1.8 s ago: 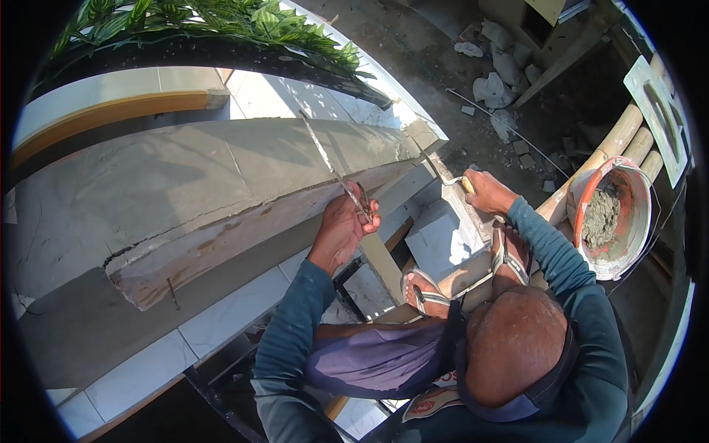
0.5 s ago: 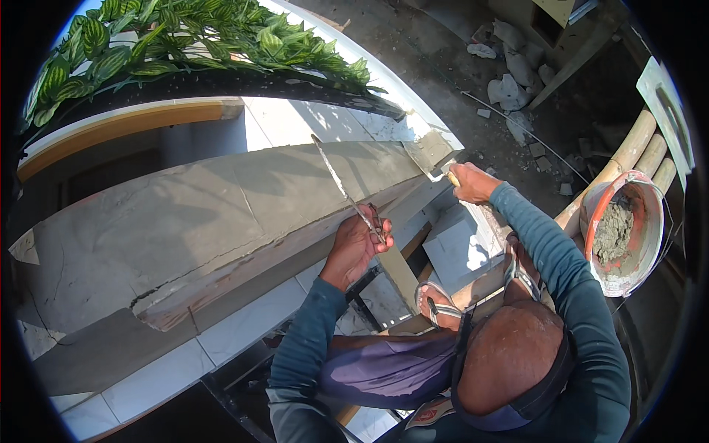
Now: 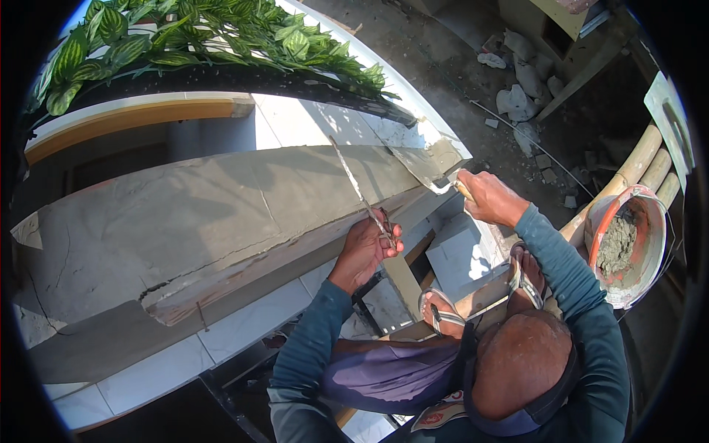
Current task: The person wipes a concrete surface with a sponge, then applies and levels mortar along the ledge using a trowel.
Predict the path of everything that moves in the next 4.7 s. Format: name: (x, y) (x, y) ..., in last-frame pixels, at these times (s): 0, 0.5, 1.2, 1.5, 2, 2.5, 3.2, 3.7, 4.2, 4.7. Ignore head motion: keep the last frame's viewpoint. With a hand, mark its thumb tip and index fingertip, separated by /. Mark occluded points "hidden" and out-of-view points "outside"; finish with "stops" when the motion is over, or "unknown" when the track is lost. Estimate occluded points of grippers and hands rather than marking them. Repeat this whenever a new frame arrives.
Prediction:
pointed trowel with wooden handle: (430, 185) (440, 192) (430, 181) (436, 194) (429, 177) (419, 198) (449, 184) (441, 185) (448, 184) (434, 205)
right hand: (468, 197)/(466, 180) (475, 216)/(472, 198) (460, 198)/(458, 180) (472, 215)/(468, 198) (467, 201)/(465, 186) (459, 211)/(458, 197) (476, 205)/(476, 191) (472, 202)/(470, 187) (477, 205)/(476, 191) (473, 221)/(475, 210)

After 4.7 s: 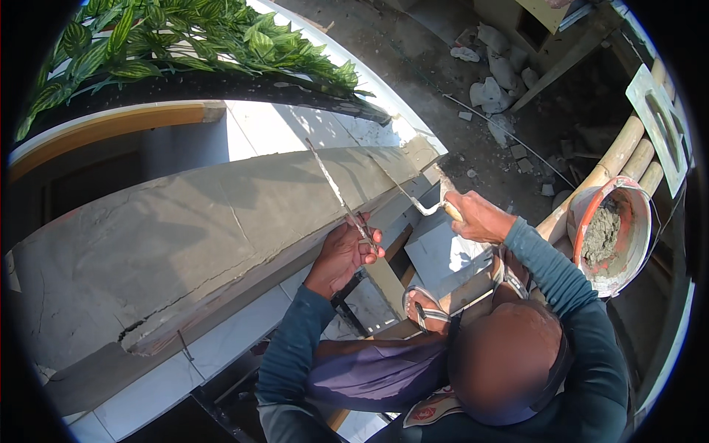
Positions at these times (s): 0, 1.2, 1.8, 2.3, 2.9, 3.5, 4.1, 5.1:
pointed trowel with wooden handle: (417, 204) (425, 193) (641, 271) (608, 250) (599, 246) (626, 262) (435, 191) (427, 182)
left hand: (359, 218)/(371, 218) (352, 216)/(372, 216) (341, 204)/(366, 212) (340, 201)/(365, 210) (340, 197)/(367, 206) (347, 198)/(372, 207) (352, 204)/(375, 209) (344, 210)/(369, 212)
right hand: (458, 219)/(459, 208) (456, 211)/(454, 197) (636, 333)/(644, 310) (614, 282)/(612, 278) (598, 268)/(599, 269) (610, 322)/(611, 306) (460, 204)/(461, 190) (456, 198)/(455, 186)

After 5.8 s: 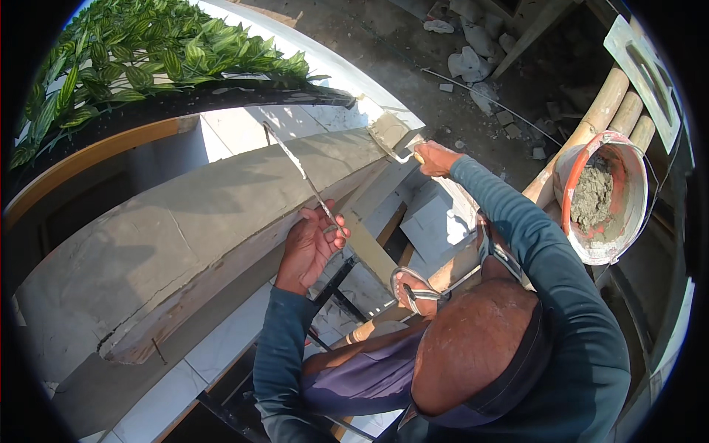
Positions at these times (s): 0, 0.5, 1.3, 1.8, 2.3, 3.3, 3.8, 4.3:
pointed trowel with wooden handle: (393, 155) (401, 154) (387, 151) (394, 148) (400, 152) (409, 185) (403, 159) (403, 155)
right hand: (425, 167)/(425, 159) (431, 167)/(428, 156) (415, 158)/(412, 149) (422, 153)/(418, 143) (430, 161)/(426, 152) (445, 199)/(444, 185) (432, 168)/(431, 160) (432, 165)/(431, 157)

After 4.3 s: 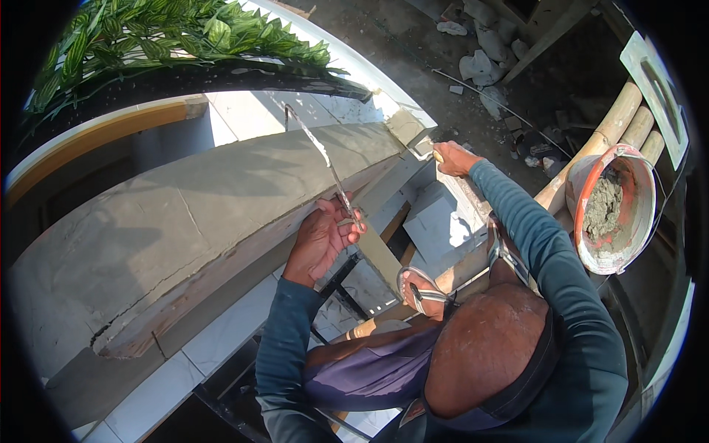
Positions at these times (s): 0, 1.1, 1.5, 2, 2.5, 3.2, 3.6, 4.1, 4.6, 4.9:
pointed trowel with wooden handle: (413, 153) (401, 152) (415, 149) (443, 170) (434, 175) (426, 141) (440, 160) (427, 145) (423, 142) (436, 144)
right hand: (442, 164)/(441, 156) (437, 169)/(434, 159) (445, 162)/(442, 153) (469, 187)/(471, 179) (462, 190)/(464, 186) (444, 162)/(451, 149) (455, 170)/(463, 168) (444, 158)/(452, 157) (438, 153)/(446, 151) (452, 158)/(459, 155)

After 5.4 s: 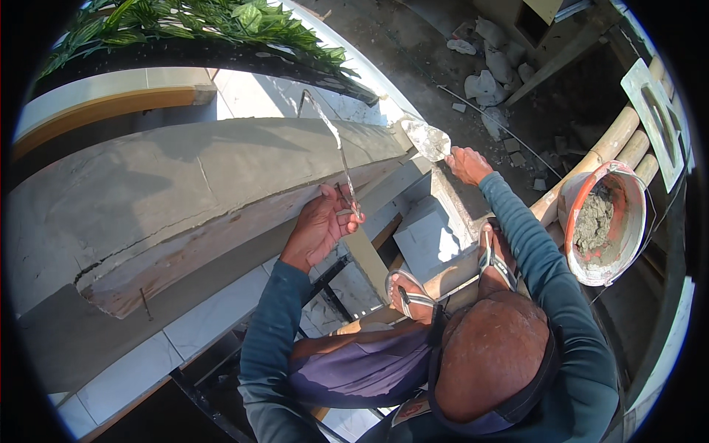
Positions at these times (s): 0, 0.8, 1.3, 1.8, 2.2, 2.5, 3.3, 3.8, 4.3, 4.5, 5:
pointed trowel with wooden handle: (433, 144) (418, 139) (418, 151) (402, 169) (422, 158) (411, 172) (412, 178) (486, 132) (360, 159) (343, 219) (350, 174)
left hand: (325, 185)/(353, 189) (325, 184)/(354, 190) (323, 188)/(352, 192) (326, 190)/(353, 192) (325, 189)/(354, 192) (322, 190)/(352, 192) (319, 192)/(349, 194) (360, 187)/(365, 187) (371, 191)/(365, 191) (337, 225)/(325, 212) (266, 268)/(209, 286)
right hand: (447, 161)/(455, 160) (428, 152)/(436, 152) (432, 148)/(431, 163) (423, 160)/(429, 179) (433, 153)/(438, 167) (428, 164)/(437, 179) (429, 173)/(440, 189) (490, 194)/(486, 185) (386, 172)/(406, 175) (390, 229)/(412, 235) (436, 197)/(442, 205)

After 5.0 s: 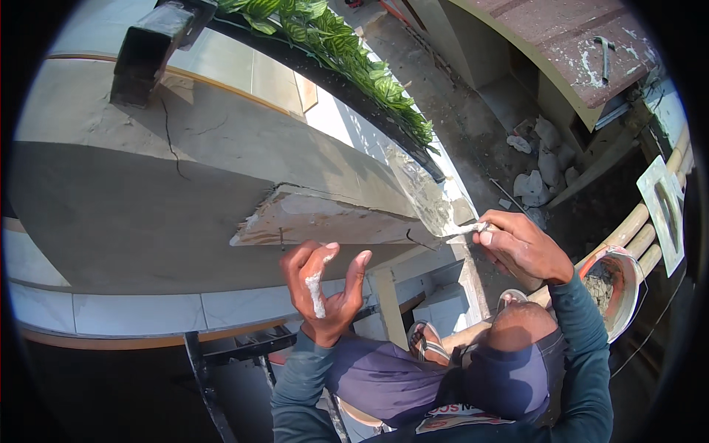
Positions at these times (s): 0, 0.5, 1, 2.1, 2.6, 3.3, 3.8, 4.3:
pointed trowel with wooden handle: (436, 213) (429, 232) (450, 274) (609, 301) (587, 291) (606, 309) (468, 245) (425, 252)
left hand: (362, 257)/(332, 247) (359, 215)/(326, 216) (359, 218)/(322, 220) (349, 215)/(296, 216) (343, 213)/(293, 212) (339, 216)/(290, 219) (354, 216)/(309, 216) (356, 215)/(307, 213)
right hand: (484, 234)/(484, 245) (412, 268)/(431, 255) (435, 327)/(451, 314) (610, 317)/(612, 319) (580, 313)/(582, 316) (607, 347)/(597, 340) (471, 287)/(468, 283) (407, 313)/(424, 288)

